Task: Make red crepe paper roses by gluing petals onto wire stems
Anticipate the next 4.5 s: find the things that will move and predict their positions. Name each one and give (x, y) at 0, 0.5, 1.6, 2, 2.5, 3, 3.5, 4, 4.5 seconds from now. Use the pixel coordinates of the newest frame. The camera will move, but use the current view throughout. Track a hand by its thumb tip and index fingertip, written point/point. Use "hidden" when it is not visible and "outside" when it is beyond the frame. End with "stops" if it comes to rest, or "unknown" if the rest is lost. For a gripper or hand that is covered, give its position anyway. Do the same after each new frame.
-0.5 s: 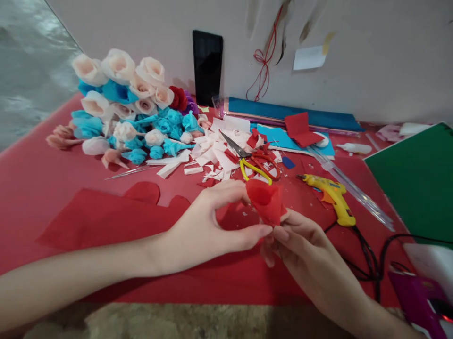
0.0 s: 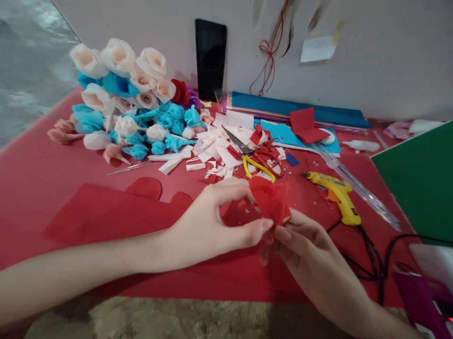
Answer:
red crepe paper rose on wire stem: (271, 200) (263, 200) (263, 203) (264, 203) (266, 203) (270, 202) (276, 199) (281, 197) (280, 203)
left hand: (270, 221)/(265, 219) (258, 217)/(270, 218) (260, 225)/(273, 216) (261, 224)/(279, 214) (264, 225)/(283, 212) (267, 215)/(269, 218) (266, 216)/(268, 208) (268, 222)/(271, 212) (266, 221)/(269, 218)
right hand: (271, 227)/(271, 237) (266, 228)/(262, 237) (265, 232)/(260, 224) (265, 231)/(263, 235) (263, 233)/(260, 224) (266, 232)/(264, 218) (271, 230)/(271, 223) (273, 228)/(271, 227) (268, 236)/(267, 223)

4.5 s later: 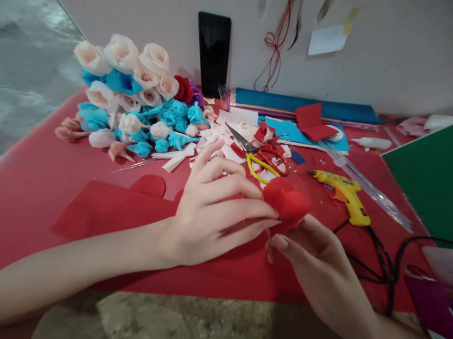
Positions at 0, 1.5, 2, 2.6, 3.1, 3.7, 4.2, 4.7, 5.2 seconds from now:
red crepe paper rose on wire stem: (286, 202) (288, 196) (286, 198) (289, 203) (290, 194) (289, 200) (286, 204) (288, 193) (284, 200)
left hand: (272, 220)/(275, 217) (266, 219)/(268, 225) (275, 217)/(269, 209) (270, 212)/(263, 211) (269, 213)/(271, 209) (271, 215)/(271, 212) (269, 215)/(263, 214) (267, 212)/(268, 221) (270, 219)/(249, 228)
right hand: (273, 236)/(272, 223) (279, 226)/(279, 223) (276, 229)/(274, 217) (276, 233)/(276, 215) (284, 224)/(283, 224) (274, 233)/(277, 213) (273, 235)/(277, 213) (283, 222)/(286, 230) (274, 231)/(272, 220)

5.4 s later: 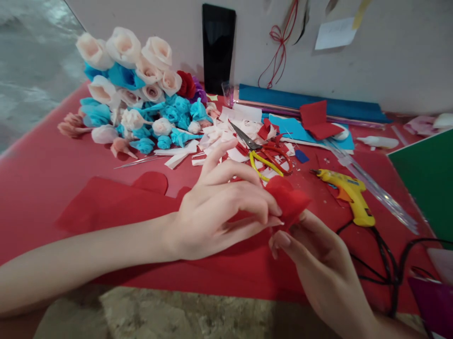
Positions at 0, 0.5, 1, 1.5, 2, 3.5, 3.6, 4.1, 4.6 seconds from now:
red crepe paper rose on wire stem: (287, 199) (294, 191) (297, 195) (296, 198) (296, 195) (289, 196) (287, 197) (287, 202) (292, 191)
left hand: (268, 216)/(249, 230) (263, 204)/(273, 216) (280, 218)/(273, 209) (276, 213)/(272, 212) (274, 210)/(273, 216) (271, 214)/(270, 213) (271, 215)/(269, 215) (265, 207)/(272, 217) (264, 203)/(277, 204)
right hand: (276, 234)/(276, 220) (287, 223)/(289, 224) (282, 226)/(283, 216) (279, 226)/(281, 217) (281, 227)/(281, 218) (279, 228)/(278, 222) (277, 228)/(275, 223) (272, 233)/(274, 221) (285, 219)/(289, 225)

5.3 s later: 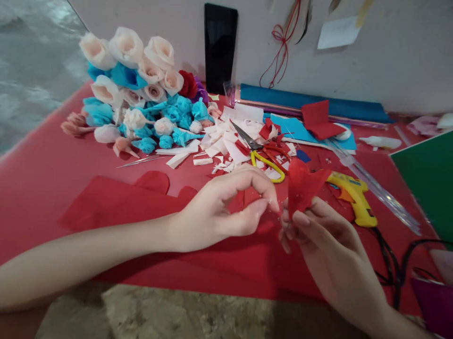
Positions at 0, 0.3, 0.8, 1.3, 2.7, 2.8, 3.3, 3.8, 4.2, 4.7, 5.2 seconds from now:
red crepe paper rose on wire stem: (303, 186) (303, 185) (304, 185) (305, 185) (304, 185) (304, 185) (318, 182) (369, 257) (354, 240) (363, 213) (368, 223)
left hand: (269, 205)/(275, 213) (265, 206)/(268, 210) (269, 212)/(269, 211) (272, 219)/(277, 207) (270, 202)/(284, 210) (268, 199)/(282, 208) (278, 214)/(280, 211) (280, 224)/(274, 228) (278, 223)/(272, 227) (279, 218)/(278, 212) (268, 222)/(285, 220)
right hand: (294, 214)/(295, 223) (294, 213)/(296, 222) (294, 212)/(296, 224) (295, 212)/(295, 221) (294, 211)/(295, 225) (293, 210)/(293, 222) (303, 210)/(300, 225) (284, 225)/(286, 224) (282, 224)/(283, 223) (293, 210)/(288, 203) (293, 215)/(285, 211)

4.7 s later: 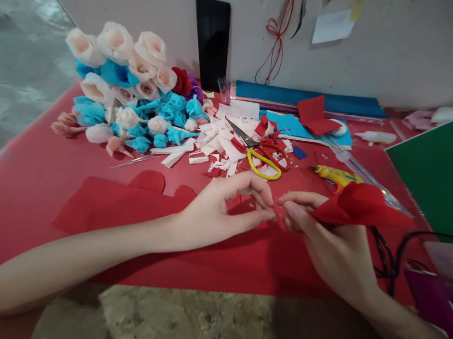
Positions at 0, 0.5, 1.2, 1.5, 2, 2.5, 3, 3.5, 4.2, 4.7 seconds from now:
red crepe paper rose on wire stem: (356, 207) (361, 217) (345, 223) (378, 223) (335, 182) (300, 176) (295, 193) (279, 205) (281, 184) (275, 190)
left hand: (274, 215)/(272, 208) (263, 219)/(280, 216) (260, 221)/(262, 219) (261, 230)/(271, 228) (254, 330)/outside (245, 162)/(254, 159) (268, 211)/(276, 168) (279, 225)/(281, 187) (280, 208)/(287, 190) (279, 212)/(285, 199)
right hand: (288, 206)/(283, 199) (288, 211)/(279, 207) (272, 216)/(273, 215) (287, 209)/(287, 210) (282, 186)/(289, 185) (275, 189)/(279, 186) (278, 220)/(273, 224) (267, 232)/(265, 237) (286, 215)/(289, 245) (282, 224)/(279, 253)

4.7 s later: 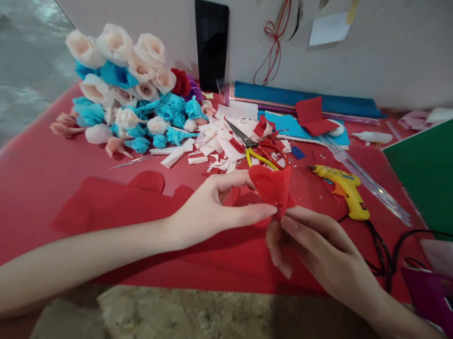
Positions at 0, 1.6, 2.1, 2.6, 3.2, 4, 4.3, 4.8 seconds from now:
red crepe paper rose on wire stem: (273, 188) (275, 211) (275, 206) (275, 206) (289, 173) (268, 181) (277, 182) (257, 210)
right hand: (280, 222)/(277, 250) (272, 227)/(283, 253) (273, 225)/(283, 248) (271, 225)/(286, 246) (296, 186)/(297, 225) (272, 200)/(273, 233) (277, 207)/(280, 236) (273, 226)/(291, 238)

